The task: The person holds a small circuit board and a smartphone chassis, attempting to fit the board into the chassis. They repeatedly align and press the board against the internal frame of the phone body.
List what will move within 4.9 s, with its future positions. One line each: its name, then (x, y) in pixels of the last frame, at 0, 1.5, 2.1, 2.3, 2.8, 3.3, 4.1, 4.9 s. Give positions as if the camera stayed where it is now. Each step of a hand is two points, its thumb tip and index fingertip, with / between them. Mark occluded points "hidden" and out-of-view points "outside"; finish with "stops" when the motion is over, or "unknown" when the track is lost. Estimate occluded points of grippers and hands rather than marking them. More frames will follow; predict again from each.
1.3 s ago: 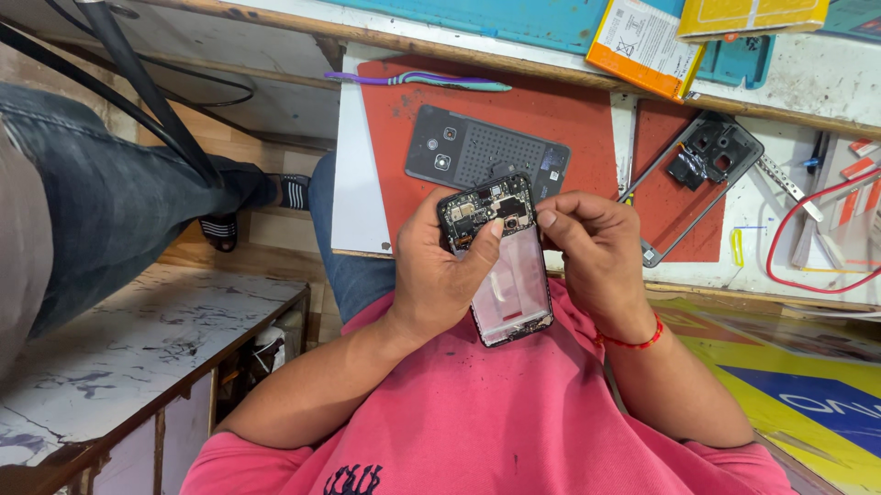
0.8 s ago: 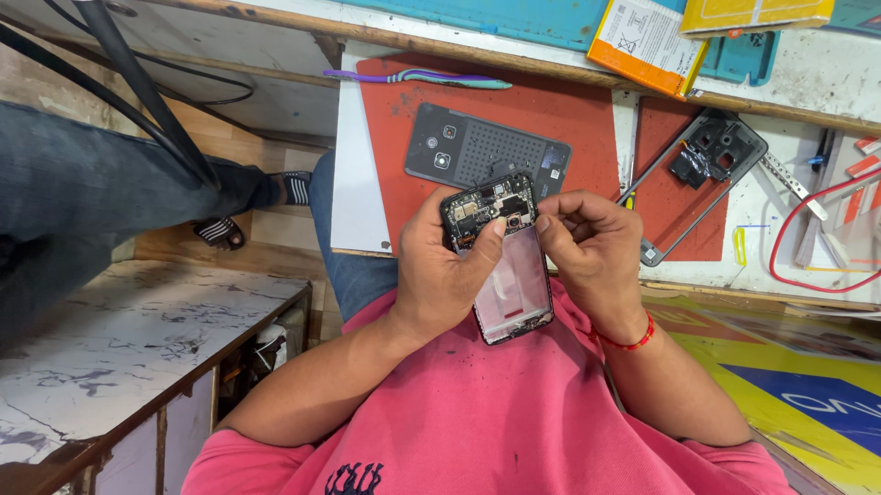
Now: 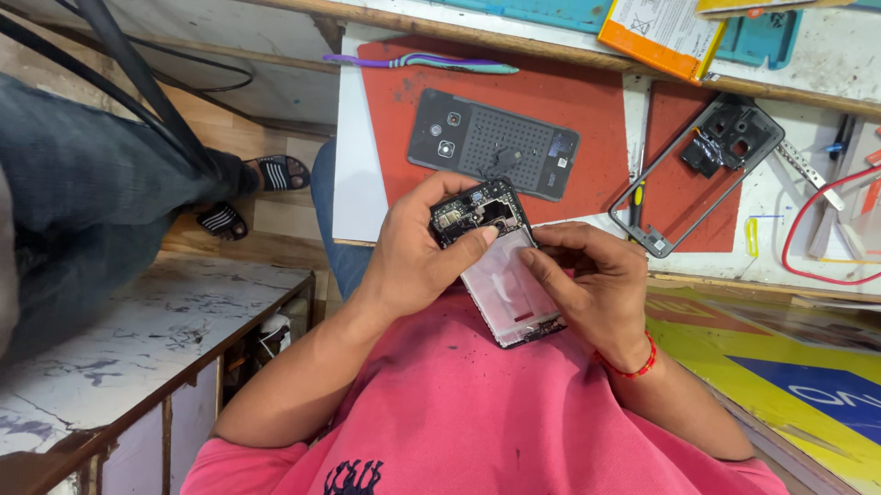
left hand: (490, 234)/(482, 199) (504, 216)/(491, 214) (506, 217)/(493, 213) (505, 215)/(491, 213) (507, 216)/(495, 215) (509, 217)/(510, 191) (509, 218)/(511, 193) (511, 231)/(520, 181)
right hand: (530, 256)/(537, 235) (525, 242)/(533, 227) (532, 240)/(539, 231) (539, 241)/(543, 229) (551, 244)/(567, 213) (543, 251)/(542, 236) (547, 239)/(581, 230) (543, 241)/(588, 235)

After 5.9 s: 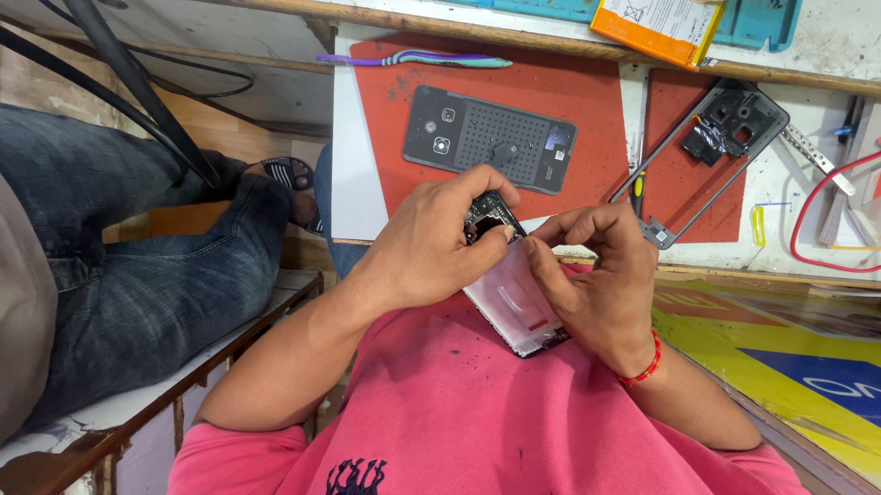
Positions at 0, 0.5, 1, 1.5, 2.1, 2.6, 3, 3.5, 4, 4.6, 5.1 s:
open smartphone chassis with circuit board: (505, 274) (508, 273) (510, 211) (513, 186) (512, 187) (512, 187) (513, 186) (515, 186) (515, 184) (520, 189) (518, 194)
left hand: (503, 235)/(506, 205) (504, 231)/(503, 205) (487, 162)/(482, 146) (488, 144)/(477, 144) (493, 148)/(479, 143) (494, 152)/(479, 140) (496, 153)/(480, 140) (497, 153)/(482, 141) (496, 154)/(482, 140) (498, 154)/(484, 141) (480, 147)/(483, 146)
right hand: (534, 241)/(578, 234) (535, 237)/(584, 232) (518, 168)/(555, 163) (518, 150)/(557, 147) (518, 149)/(558, 146) (517, 151)/(559, 148) (517, 151)/(562, 147) (520, 149)/(566, 142) (518, 150)/(514, 131) (509, 158)/(521, 142) (521, 159)/(507, 146)

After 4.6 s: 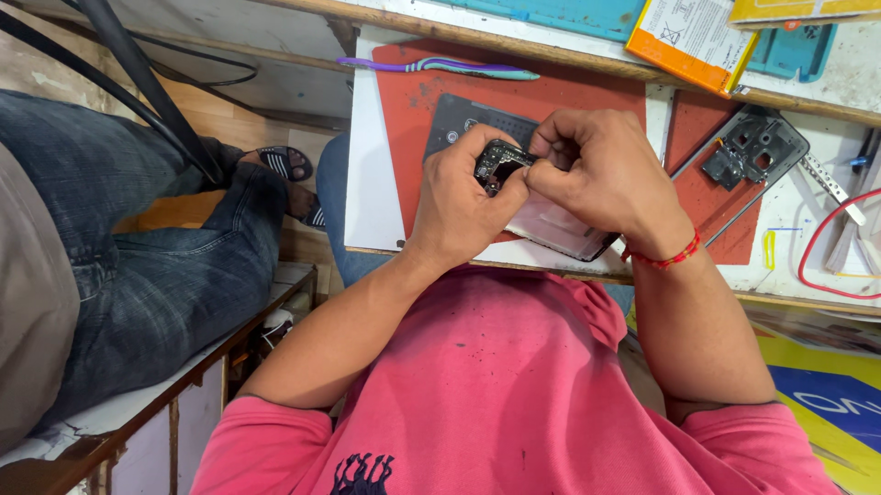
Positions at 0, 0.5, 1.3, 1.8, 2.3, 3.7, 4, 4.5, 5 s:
open smartphone chassis with circuit board: (545, 205) (542, 209) (536, 211) (535, 210) (512, 188) (490, 152) (488, 154) (489, 142) (477, 141)
left hand: (526, 170)/(512, 156) (508, 161)/(509, 160) (506, 155)/(507, 154) (501, 155)/(503, 157) (475, 122)/(485, 102) (502, 194)/(509, 165) (493, 191)/(505, 160) (519, 213)/(506, 162) (530, 227)/(520, 187)
right hand: (536, 173)/(547, 157) (547, 174)/(532, 160) (556, 197)/(544, 177) (601, 229)/(590, 206) (602, 228)/(584, 209) (585, 211)/(574, 184) (567, 240)/(552, 214) (551, 235)/(546, 212) (549, 245)/(547, 223)

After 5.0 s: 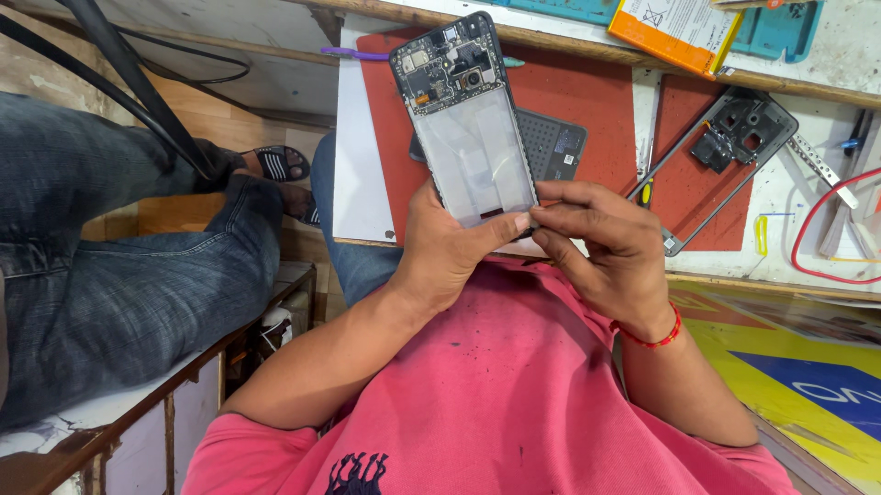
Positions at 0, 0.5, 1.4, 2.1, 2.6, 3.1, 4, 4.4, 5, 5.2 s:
open smartphone chassis with circuit board: (467, 131) (495, 148) (519, 172) (509, 175) (494, 173) (508, 177) (515, 177) stops
left hand: (521, 218)/(511, 177) (538, 234)/(527, 200) (540, 255)/(531, 215) (536, 258)/(530, 217) (523, 253)/(520, 208) (529, 257)/(517, 215) (530, 256)/(519, 214) (529, 256)/(516, 222) (531, 257)/(520, 209) (532, 257)/(521, 213)
right hand: (542, 236)/(539, 213) (598, 193)/(586, 175) (577, 141)/(572, 137) (561, 170)/(556, 139) (538, 235)/(537, 152) (584, 147)/(567, 146) (569, 149)/(568, 148) (563, 156)/(560, 152) (574, 164)/(567, 153) (573, 158)/(569, 155)

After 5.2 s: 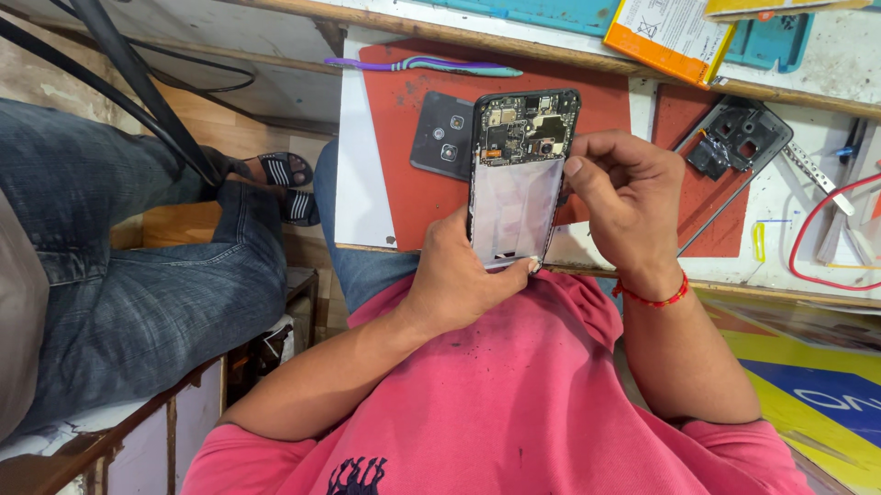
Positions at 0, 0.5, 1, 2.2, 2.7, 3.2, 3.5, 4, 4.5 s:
open smartphone chassis with circuit board: (519, 184) (525, 188) (515, 190) (491, 176) (468, 144) (477, 145) (480, 148) (490, 154) (486, 130)
left hand: (532, 261)/(521, 217) (533, 264)/(522, 226) (530, 267)/(520, 226) (520, 261)/(518, 203) (513, 217)/(501, 172) (527, 240)/(510, 194) (530, 249)/(515, 199) (533, 249)/(523, 208) (529, 224)/(511, 173)
right hand: (572, 163)/(568, 160) (576, 165)/(570, 165) (558, 179)/(559, 166) (532, 261)/(535, 165) (559, 237)/(548, 190) (555, 235)/(547, 218) (550, 243)/(547, 220) (549, 245)/(547, 226) (550, 222)/(544, 206)

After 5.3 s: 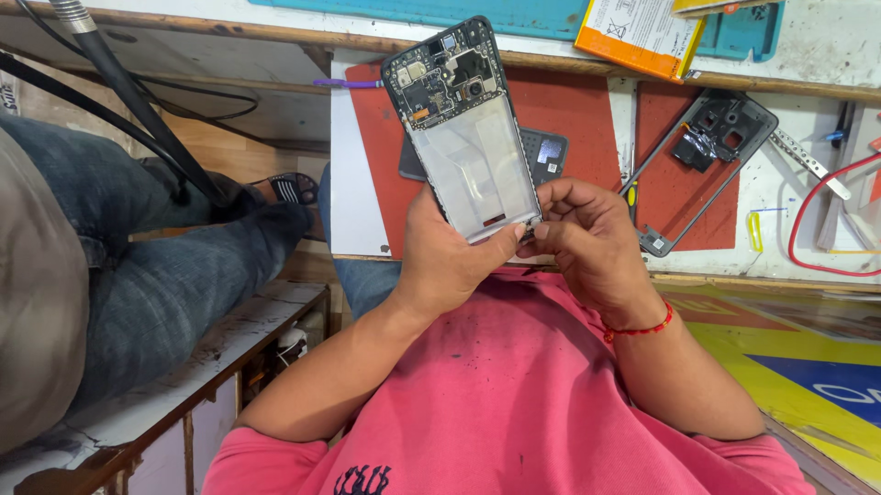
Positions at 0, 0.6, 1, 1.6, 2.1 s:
open smartphone chassis with circuit board: (464, 138) (475, 141) (460, 144) (461, 150) (430, 187)
left hand: (517, 226)/(499, 179) (519, 231)/(498, 179) (504, 218)/(490, 179) (500, 213)/(487, 173) (435, 212)/(435, 188)
right hand: (542, 229)/(531, 206) (543, 225)/(536, 207) (533, 232)/(527, 204) (531, 233)/(523, 203) (498, 263)/(493, 235)

